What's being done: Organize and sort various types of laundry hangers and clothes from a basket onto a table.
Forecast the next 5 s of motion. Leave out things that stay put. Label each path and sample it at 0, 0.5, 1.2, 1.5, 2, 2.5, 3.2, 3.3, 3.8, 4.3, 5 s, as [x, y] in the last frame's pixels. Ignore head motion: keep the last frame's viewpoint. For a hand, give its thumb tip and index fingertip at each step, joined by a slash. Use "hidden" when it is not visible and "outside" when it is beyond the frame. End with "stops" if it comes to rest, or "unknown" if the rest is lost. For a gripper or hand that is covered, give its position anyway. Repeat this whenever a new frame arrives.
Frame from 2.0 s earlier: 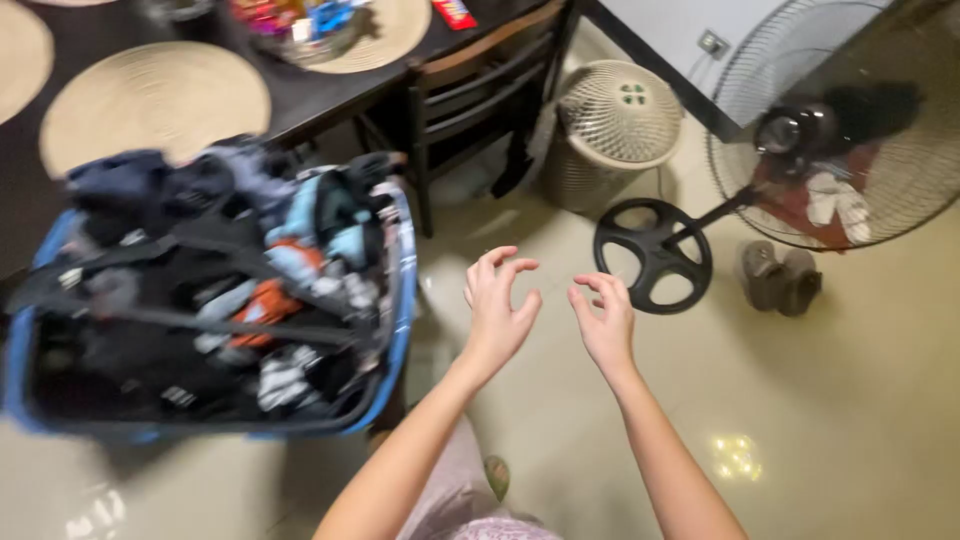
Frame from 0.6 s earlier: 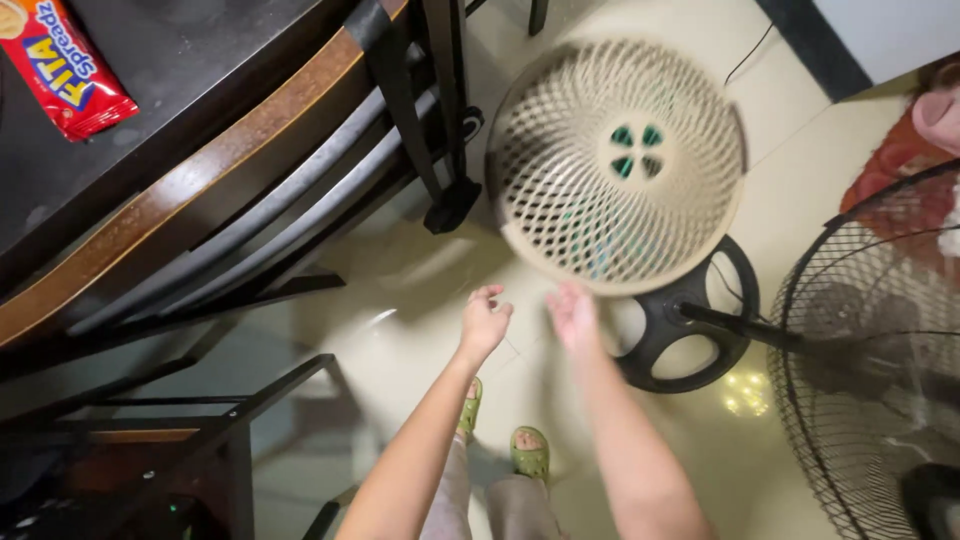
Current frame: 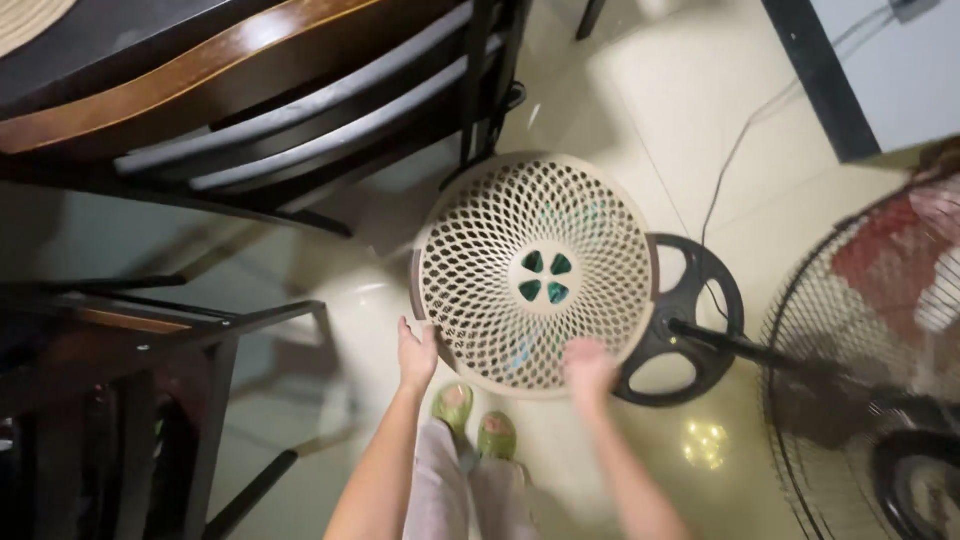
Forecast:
beige laundry basket: [533, 285] [570, 328] outside outside outside outside outside outside outside outside outside
beige lattice basket lid: [537, 274] [577, 321] outside outside outside outside outside outside outside outside outside
left hand: [428, 322]/[399, 316] [450, 323]/[454, 330] outside outside outside outside outside outside outside outside outside
right hand: [579, 350]/[569, 347] [711, 297]/[695, 305] [359, 439]/[378, 430] outside outside outside outside outside outside outside outside

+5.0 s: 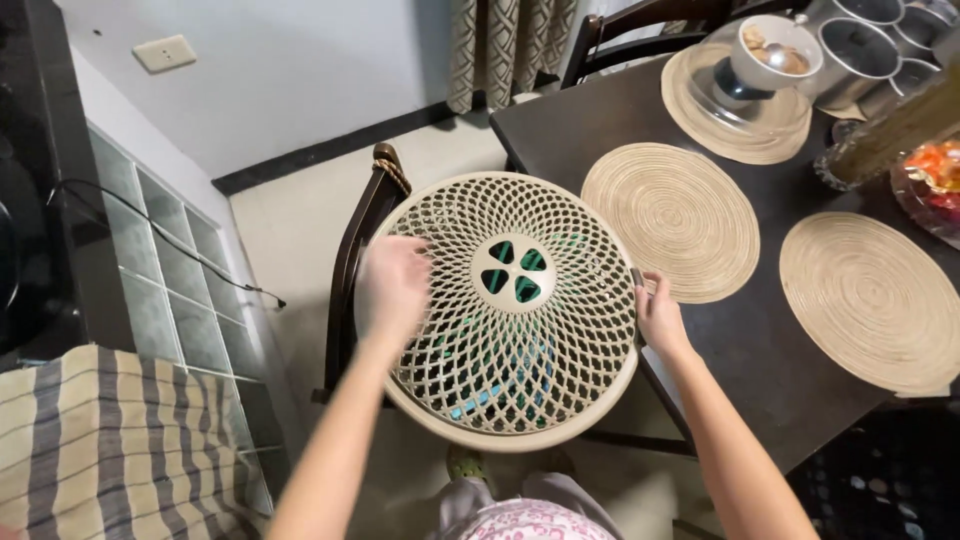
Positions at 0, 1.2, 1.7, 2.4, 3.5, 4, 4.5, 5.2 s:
beige lattice basket lid: [506, 303] [319, 360] [222, 409] [97, 393] [130, 362] stops
small black hanger: hidden hidden hidden hidden [439, 368] [491, 304] [608, 228] [858, 336]
left hand: [423, 258]/[424, 248] [227, 383]/[177, 376] [94, 528]/outside outside [515, 392]/[494, 358] [451, 304]/[459, 302] [536, 221]/[539, 210] [803, 394]/[766, 333]
right hand: [640, 287]/[651, 276] [483, 262]/[464, 258] [381, 295]/[363, 297] [267, 296]/[270, 315] [610, 318]/[601, 308] [563, 330]/[546, 305] [625, 297]/[645, 246] [817, 419]/[823, 399]

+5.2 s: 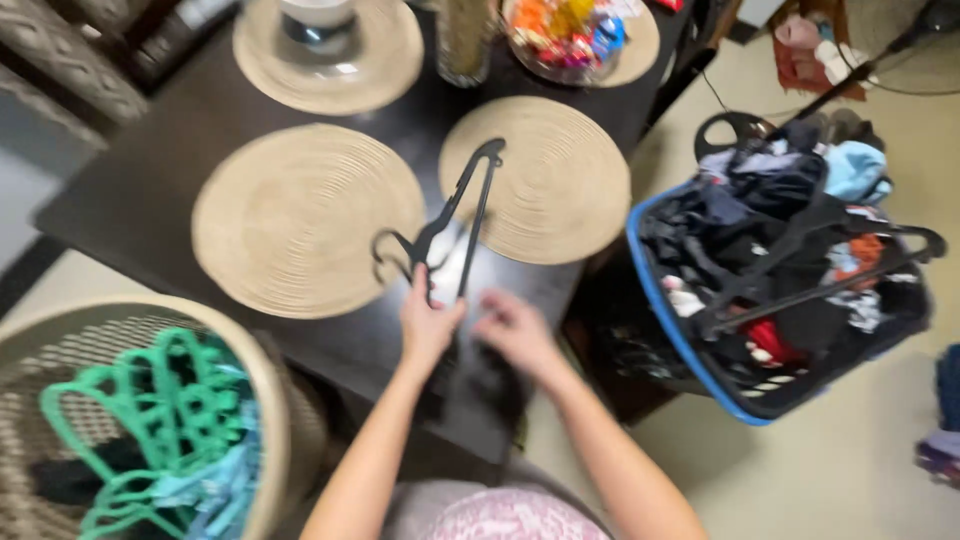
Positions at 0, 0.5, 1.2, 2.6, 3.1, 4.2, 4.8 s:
small black hanger: [447, 247] [460, 262] [324, 227] [138, 206] stops
large black hanger: [810, 255] [791, 242] [525, 198] [242, 222] stops
bunch of green clip hangers: [150, 413] [150, 413] [150, 413] [150, 413] [139, 437] [372, 245] [534, 165]
left hand: [469, 309]/[422, 270] [461, 312]/[432, 277] [342, 274]/[298, 242] [167, 426]/[37, 455] [137, 461]/[93, 469] [413, 229]/[420, 173] [434, 229]/[446, 193]
right hand: [481, 329]/[481, 305] [741, 290]/[804, 276] [553, 238]/[591, 205] [189, 379]/[173, 379] [205, 423]/[182, 399] [403, 256]/[387, 239] [551, 150]/[538, 144]

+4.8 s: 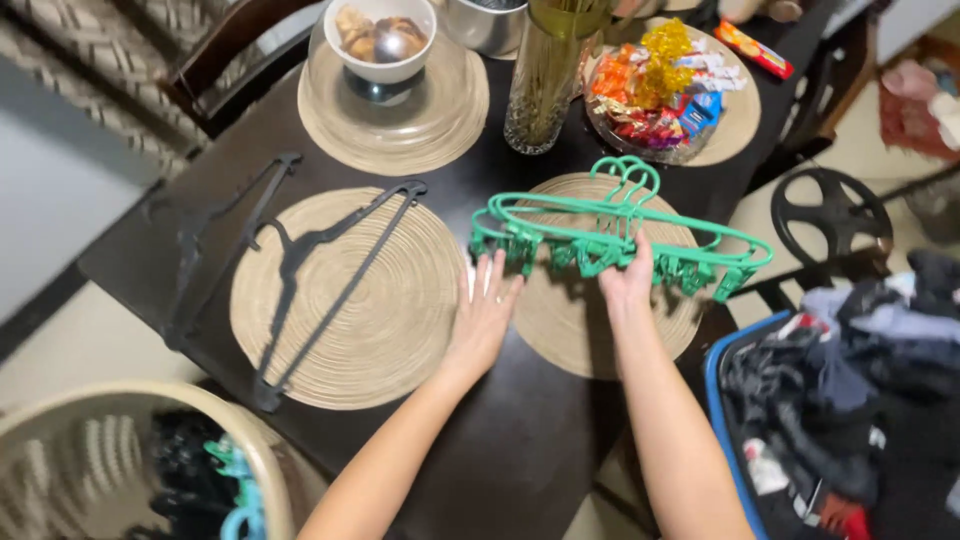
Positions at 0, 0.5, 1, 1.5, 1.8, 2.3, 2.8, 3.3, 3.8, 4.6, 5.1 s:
bunch of green clip hangers: [618, 243] [563, 223] [581, 228] stops
bunch of blue and green clip hangers: [237, 495] [237, 495] [237, 495] [183, 528] outside [85, 507] [536, 302] [597, 206] [580, 212] [599, 202] [599, 202]
glass vase with dried stalks: [546, 78] [546, 78] [546, 78] [546, 78] [546, 78] [546, 78] [546, 78] [546, 78] [546, 78] [515, 82] [503, 71]
left hand: [495, 311]/[516, 274] [445, 359]/[438, 321] outside outside outside outside [394, 319]/[409, 289] [484, 202]/[493, 192] [470, 176]/[467, 173] [529, 105]/[487, 53] [514, 117]/[502, 88]
right hand: [641, 229]/[627, 218] [550, 220]/[553, 219] [225, 440]/[206, 436] [208, 471]/[202, 465] [179, 455]/[197, 416] [166, 489]/[143, 445] [566, 305]/[561, 293] [624, 208]/[609, 218] [607, 228]/[634, 223] [538, 136]/[543, 89] [540, 149]/[542, 124]

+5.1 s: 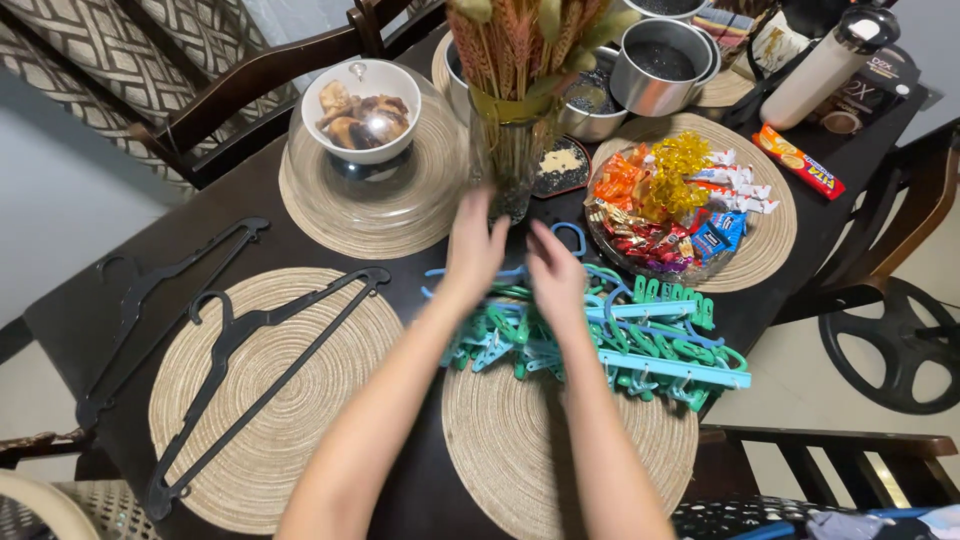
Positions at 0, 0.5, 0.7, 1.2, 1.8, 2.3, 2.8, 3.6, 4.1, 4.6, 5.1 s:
bunch of green clip hangers: [593, 345] [584, 343] [568, 351] outside stops
bunch of blue and green clip hangers: [600, 320] [586, 327] [567, 342] outside stops
bunch of light blue clip hangers: outside outside outside outside [159, 537] outside outside outside outside outside outside
left hand: [501, 218]/[488, 186] [523, 365]/[501, 334] [501, 358]/[481, 325] outside outside outside outside outside outside outside outside
right hand: [533, 251]/[538, 223] [581, 387]/[587, 367] [560, 387]/[564, 360] [286, 509]/[272, 493] [161, 535]/[169, 527] [210, 504]/[207, 489] outside/[132, 539] outside outside outside [13, 533]/outside

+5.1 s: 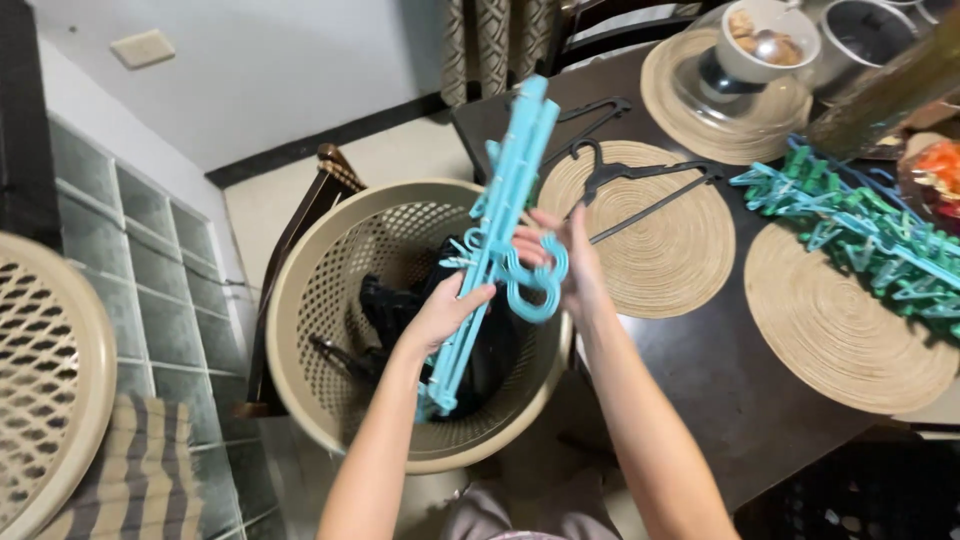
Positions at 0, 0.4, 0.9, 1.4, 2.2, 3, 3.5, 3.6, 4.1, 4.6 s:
bunch of light blue clip hangers: [487, 247] [587, 224] [905, 250] [862, 221] [759, 174] stops
small black hanger: [345, 360] [345, 360] [345, 360] [345, 360] [345, 360] [366, 358] [407, 265] [433, 234] [533, 154] [553, 151]
left hand: [492, 293]/[496, 284] [619, 272]/[602, 275] [939, 314]/[893, 281] [897, 287]/[879, 255] [425, 338]/[427, 325] [363, 358]/[366, 339] [411, 365]/[373, 314] [416, 331]/[398, 301] [488, 171]/[491, 157] [513, 184]/[518, 172]
right hand: [581, 206]/[532, 214] [632, 337]/[646, 308] outside [955, 289]/outside [499, 305]/[483, 289] [434, 401]/[425, 392] [455, 303]/[441, 303] [487, 269]/[468, 263] [608, 159]/[591, 153] [573, 236]/[583, 215]

